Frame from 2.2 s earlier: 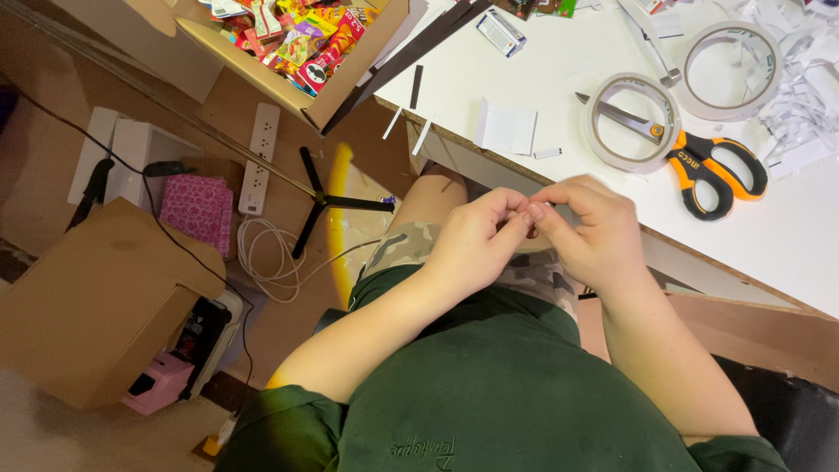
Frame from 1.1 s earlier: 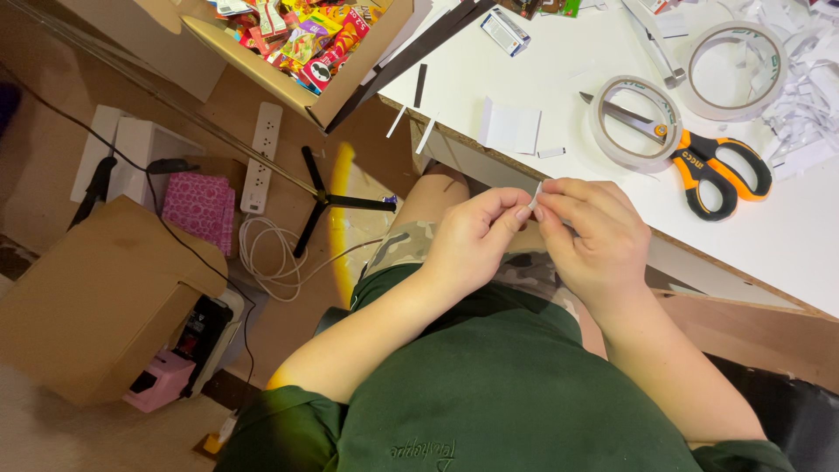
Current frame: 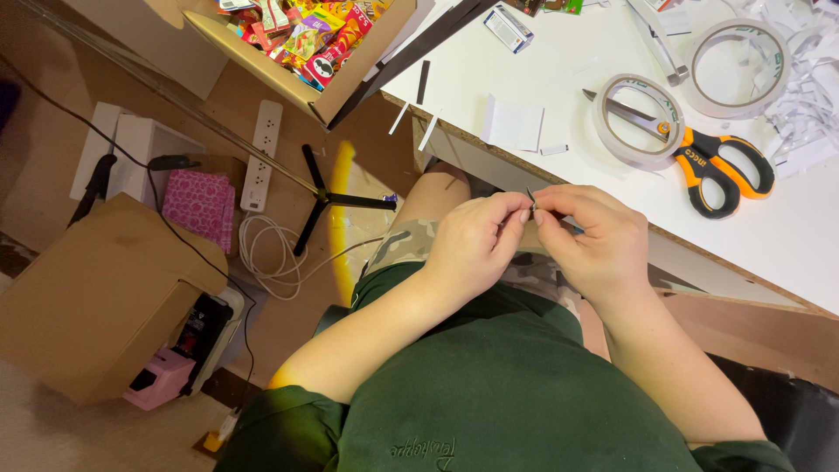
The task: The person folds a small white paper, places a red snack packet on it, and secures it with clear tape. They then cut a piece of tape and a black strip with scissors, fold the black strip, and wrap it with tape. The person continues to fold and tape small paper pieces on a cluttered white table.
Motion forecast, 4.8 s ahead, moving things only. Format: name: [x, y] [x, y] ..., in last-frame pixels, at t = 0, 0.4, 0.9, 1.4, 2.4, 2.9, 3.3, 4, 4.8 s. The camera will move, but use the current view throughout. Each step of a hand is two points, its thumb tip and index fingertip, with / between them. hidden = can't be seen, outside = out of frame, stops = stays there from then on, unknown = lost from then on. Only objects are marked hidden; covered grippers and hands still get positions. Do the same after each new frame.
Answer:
short black adhesive strip: [532, 202] [535, 203] [537, 200] [536, 201] [537, 201] [537, 209] [539, 218] [539, 223] [534, 205]
right hand: [542, 209]/[539, 207] [545, 208]/[544, 215] [542, 200]/[543, 207] [544, 203]/[545, 210] [546, 208]/[546, 213] [554, 211]/[553, 217] [546, 218]/[544, 204] [546, 223]/[548, 230] [548, 203]/[553, 204]

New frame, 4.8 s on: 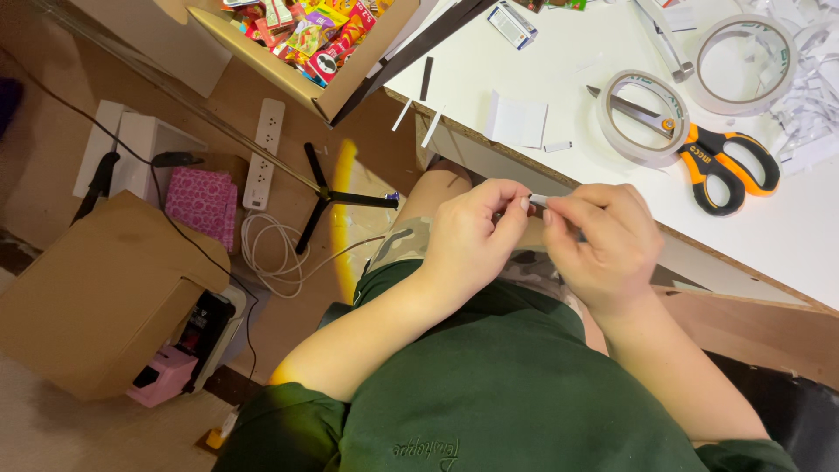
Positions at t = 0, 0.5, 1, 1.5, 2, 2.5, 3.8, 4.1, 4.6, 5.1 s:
short black adhesive strip: [537, 201] [539, 203] [534, 204] [535, 206] [535, 205] [529, 190] [558, 179] [557, 179] [543, 188] [545, 192]
small folded white paper: [516, 121] [516, 121] [516, 121] [516, 121] [516, 121] [516, 121] [516, 121] [517, 148] [539, 189] [543, 196]
left hand: [518, 200]/[526, 201] [527, 210]/[532, 210] [525, 210]/[530, 211] [526, 213]/[532, 213] [525, 214]/[531, 215] [510, 195]/[518, 195] [506, 161]/[497, 135] [495, 158]/[490, 149] [517, 188]/[503, 153] [516, 191]/[507, 165]
right hand: [551, 199]/[556, 200] [545, 205]/[547, 204] [541, 211]/[541, 209] [546, 211]/[545, 210] [543, 210]/[542, 211] [617, 168]/[609, 169] [578, 179]/[578, 176] [575, 177]/[578, 176] [560, 189]/[563, 187] [562, 193]/[567, 190]

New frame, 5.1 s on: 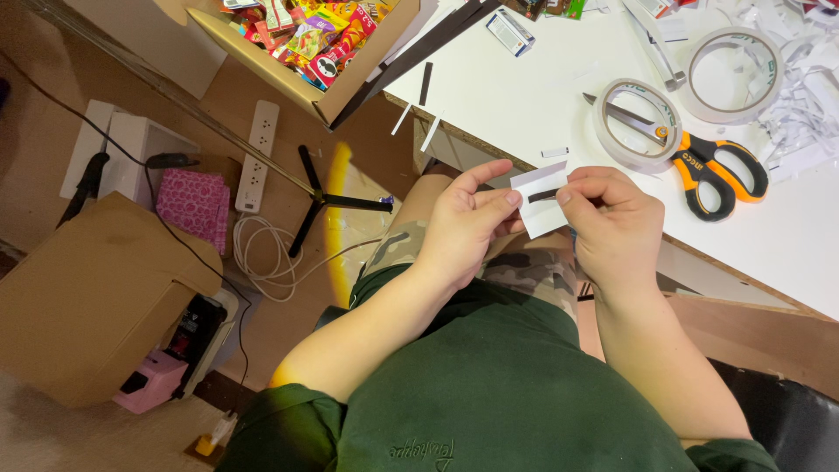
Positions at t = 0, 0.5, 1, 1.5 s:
right hand: [561, 196]/[566, 194] [553, 200]/[559, 196] [554, 196]/[561, 194] [541, 198]/[556, 187]

